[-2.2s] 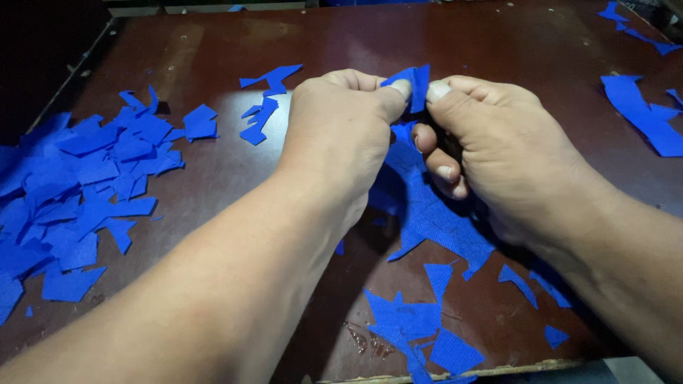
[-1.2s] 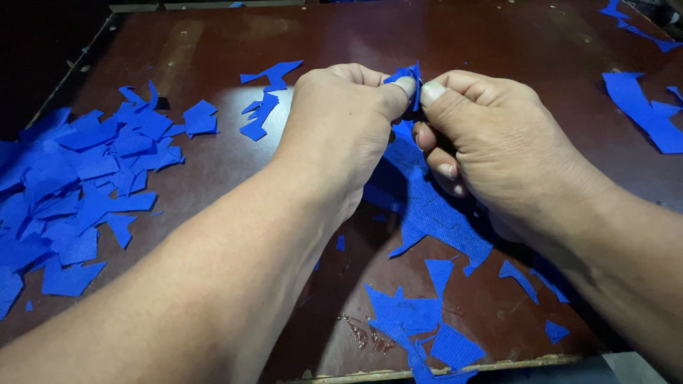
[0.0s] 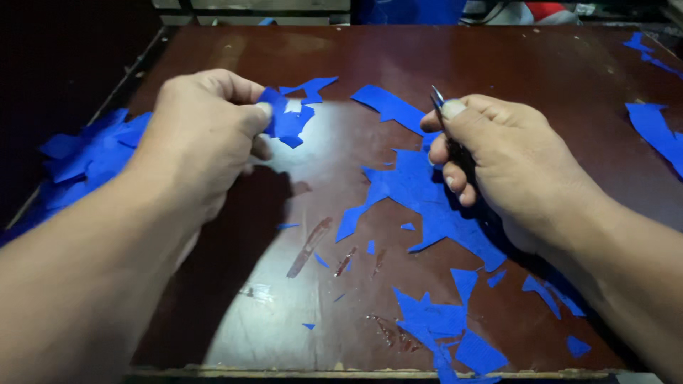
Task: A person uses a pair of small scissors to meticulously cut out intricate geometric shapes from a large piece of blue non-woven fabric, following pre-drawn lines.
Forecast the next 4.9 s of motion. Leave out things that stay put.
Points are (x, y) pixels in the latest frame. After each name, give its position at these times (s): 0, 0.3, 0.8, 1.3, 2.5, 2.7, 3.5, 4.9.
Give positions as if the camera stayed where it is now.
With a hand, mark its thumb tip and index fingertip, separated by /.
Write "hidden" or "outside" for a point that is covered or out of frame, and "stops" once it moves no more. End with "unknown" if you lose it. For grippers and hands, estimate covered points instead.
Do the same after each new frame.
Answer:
small black scissors: (459, 153) (461, 152) (468, 138) (502, 129) (501, 162) (484, 184) (475, 174) (486, 164)
large blue fabric sheet: (422, 192) (422, 192) (438, 181) (425, 118) (426, 92) (422, 76) (422, 75) (425, 84)
small blue fabric cutout: (273, 109) (206, 105) hidden hidden hidden hidden hidden hidden
left hand: (265, 113)/(272, 109) (211, 125)/(207, 89) (435, 213)/(419, 176) (402, 150)/(373, 134) (410, 121)/(394, 102) (420, 113)/(400, 97) (441, 91)/(423, 99) (449, 108)/(410, 106)
right hand: (448, 106)/(427, 125) (452, 103)/(427, 127) (442, 87)/(428, 104) (470, 145)/(489, 119) (489, 114)/(473, 113) (473, 126)/(439, 148) (471, 105)/(440, 139) (482, 103)/(464, 151)

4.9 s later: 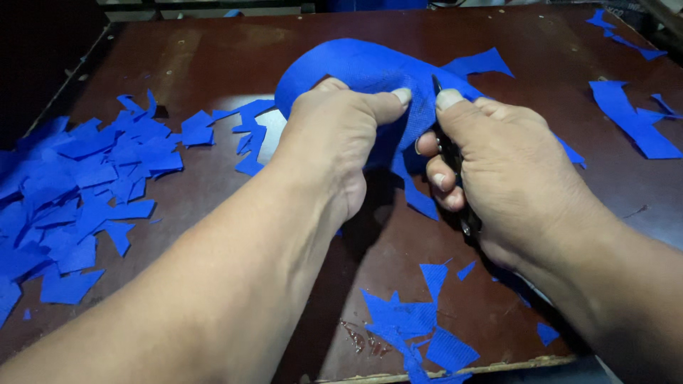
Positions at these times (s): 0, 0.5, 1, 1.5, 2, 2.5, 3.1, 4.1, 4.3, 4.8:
small black scissors: (451, 155) (451, 157) (452, 153) (453, 156) (452, 156) (524, 159) (475, 125) (445, 156) stops
large blue fabric sheet: (384, 73) (384, 76) (381, 73) (377, 72) (368, 69) (372, 69) (376, 82) (372, 74) stops
left hand: (411, 97)/(371, 97) (408, 99)/(367, 102) (410, 100)/(370, 103) (407, 105)/(372, 103) (403, 99)/(366, 95) (388, 93)/(344, 110) (378, 109)/(326, 105) (385, 108)/(347, 102) (387, 106)/(353, 101) (388, 108)/(366, 100)
right hand: (444, 90)/(428, 142) (440, 93)/(431, 146) (441, 88)/(439, 128) (438, 94)/(437, 143) (433, 97)/(433, 145) (455, 102)/(419, 146) (464, 65)/(439, 101) (416, 114)/(407, 144) (416, 121)/(417, 153) (413, 121)/(417, 152)

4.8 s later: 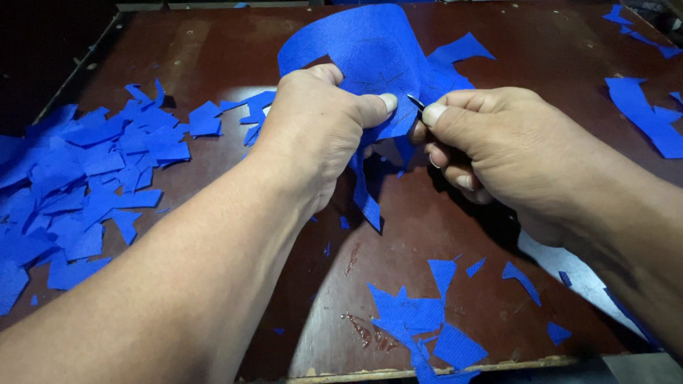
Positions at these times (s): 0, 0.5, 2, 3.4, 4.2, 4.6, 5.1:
small black scissors: (457, 151) (456, 152) (452, 151) (453, 149) (468, 95) (477, 122) (514, 167)
large blue fabric sheet: (386, 66) (389, 67) (385, 75) (387, 73) (375, 80) (386, 95) (410, 117)
left hand: (400, 100)/(378, 90) (405, 105)/(377, 95) (393, 120)/(383, 90) (396, 121)/(382, 101) (379, 137)/(340, 69) (363, 104)/(359, 92) (340, 101)/(353, 93)
right hand: (425, 113)/(429, 144) (424, 109)/(435, 142) (428, 107)/(436, 145) (425, 108)/(437, 148) (451, 26)/(433, 55) (478, 64)/(444, 95) (502, 107)/(459, 142)

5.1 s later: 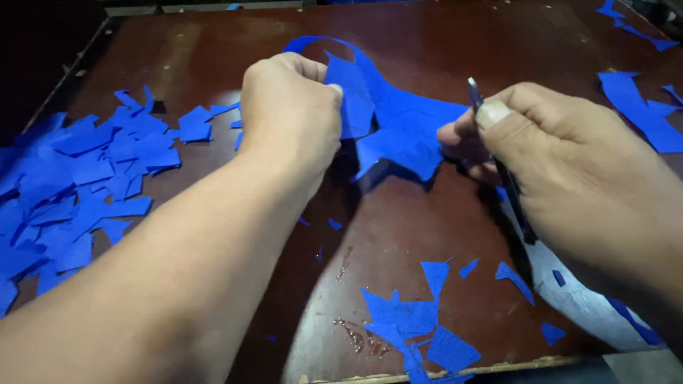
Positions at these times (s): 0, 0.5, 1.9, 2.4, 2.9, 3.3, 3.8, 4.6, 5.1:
small black scissors: (502, 165) (441, 121) (418, 152) (417, 152) (403, 150) (401, 150) (405, 156) (389, 146) (392, 147)
large blue fabric sheet: (397, 117) (377, 126) (364, 96) (364, 92) (360, 83) (359, 83) (347, 96) (365, 75) (366, 72)
left hand: (326, 102)/(338, 94) (351, 101)/(336, 67) (356, 97)/(338, 82) (351, 95)/(335, 87) (352, 99)/(330, 87) (351, 97)/(324, 87) (340, 91)/(313, 83) (344, 95)/(320, 90) (347, 92)/(328, 86)
right hand: (487, 105)/(446, 142) (437, 56)/(410, 88) (396, 108)/(373, 146) (388, 105)/(367, 139) (375, 109)/(353, 137) (373, 117)/(365, 136) (379, 105)/(357, 148) (367, 109)/(362, 134) (365, 101)/(373, 134)

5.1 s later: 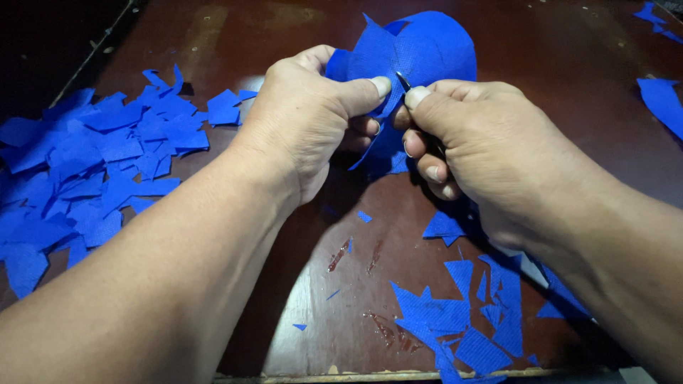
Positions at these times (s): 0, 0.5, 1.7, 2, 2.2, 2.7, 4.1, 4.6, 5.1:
small black scissors: (433, 142) (430, 139) (427, 128) (451, 123) (456, 124) (489, 125) (449, 137) (449, 120) (437, 127)
large blue fabric sheet: (411, 64) (412, 64) (394, 117) (403, 116) (408, 118) (419, 118) (401, 123) (399, 131) (392, 147)
left hand: (389, 83)/(369, 76) (395, 88)/(373, 82) (400, 77)/(378, 91) (386, 97)/(381, 85) (379, 87)/(370, 82) (389, 108)/(362, 82) (362, 81)/(352, 71) (371, 96)/(360, 83) (367, 80)/(354, 77)
right hand: (408, 94)/(416, 128) (403, 90)/(419, 120) (406, 69)/(412, 99) (434, 84)/(426, 93) (441, 78)/(429, 89) (467, 49)/(449, 69) (441, 70)/(403, 109) (430, 64)/(417, 90) (424, 72)/(394, 105)

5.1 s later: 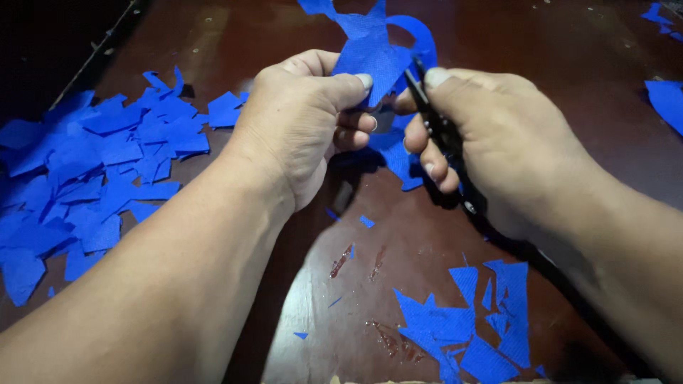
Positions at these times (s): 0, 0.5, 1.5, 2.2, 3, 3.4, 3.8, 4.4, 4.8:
small black scissors: (441, 130) (431, 130) (432, 132) (433, 135) (434, 133) (436, 130) (464, 133) (472, 127) (462, 134)
blue fabric polygon with a tail: (370, 60) (376, 60) (383, 59) (382, 59) (389, 58) (397, 75) (400, 84) (384, 75) (359, 56)
left hand: (370, 83)/(356, 79) (381, 84)/(363, 84) (390, 75)/(366, 91) (384, 69)/(369, 88) (386, 67)/(376, 94) (400, 76)/(378, 104) (389, 117)/(382, 111) (369, 83)/(369, 78) (354, 65)/(338, 66)
right hand: (428, 74)/(397, 107) (408, 72)/(408, 118) (411, 79)/(413, 116) (415, 77)/(413, 119) (420, 72)/(408, 128) (420, 74)/(409, 101) (448, 49)/(426, 76) (447, 67)/(444, 80) (456, 73)/(428, 81)

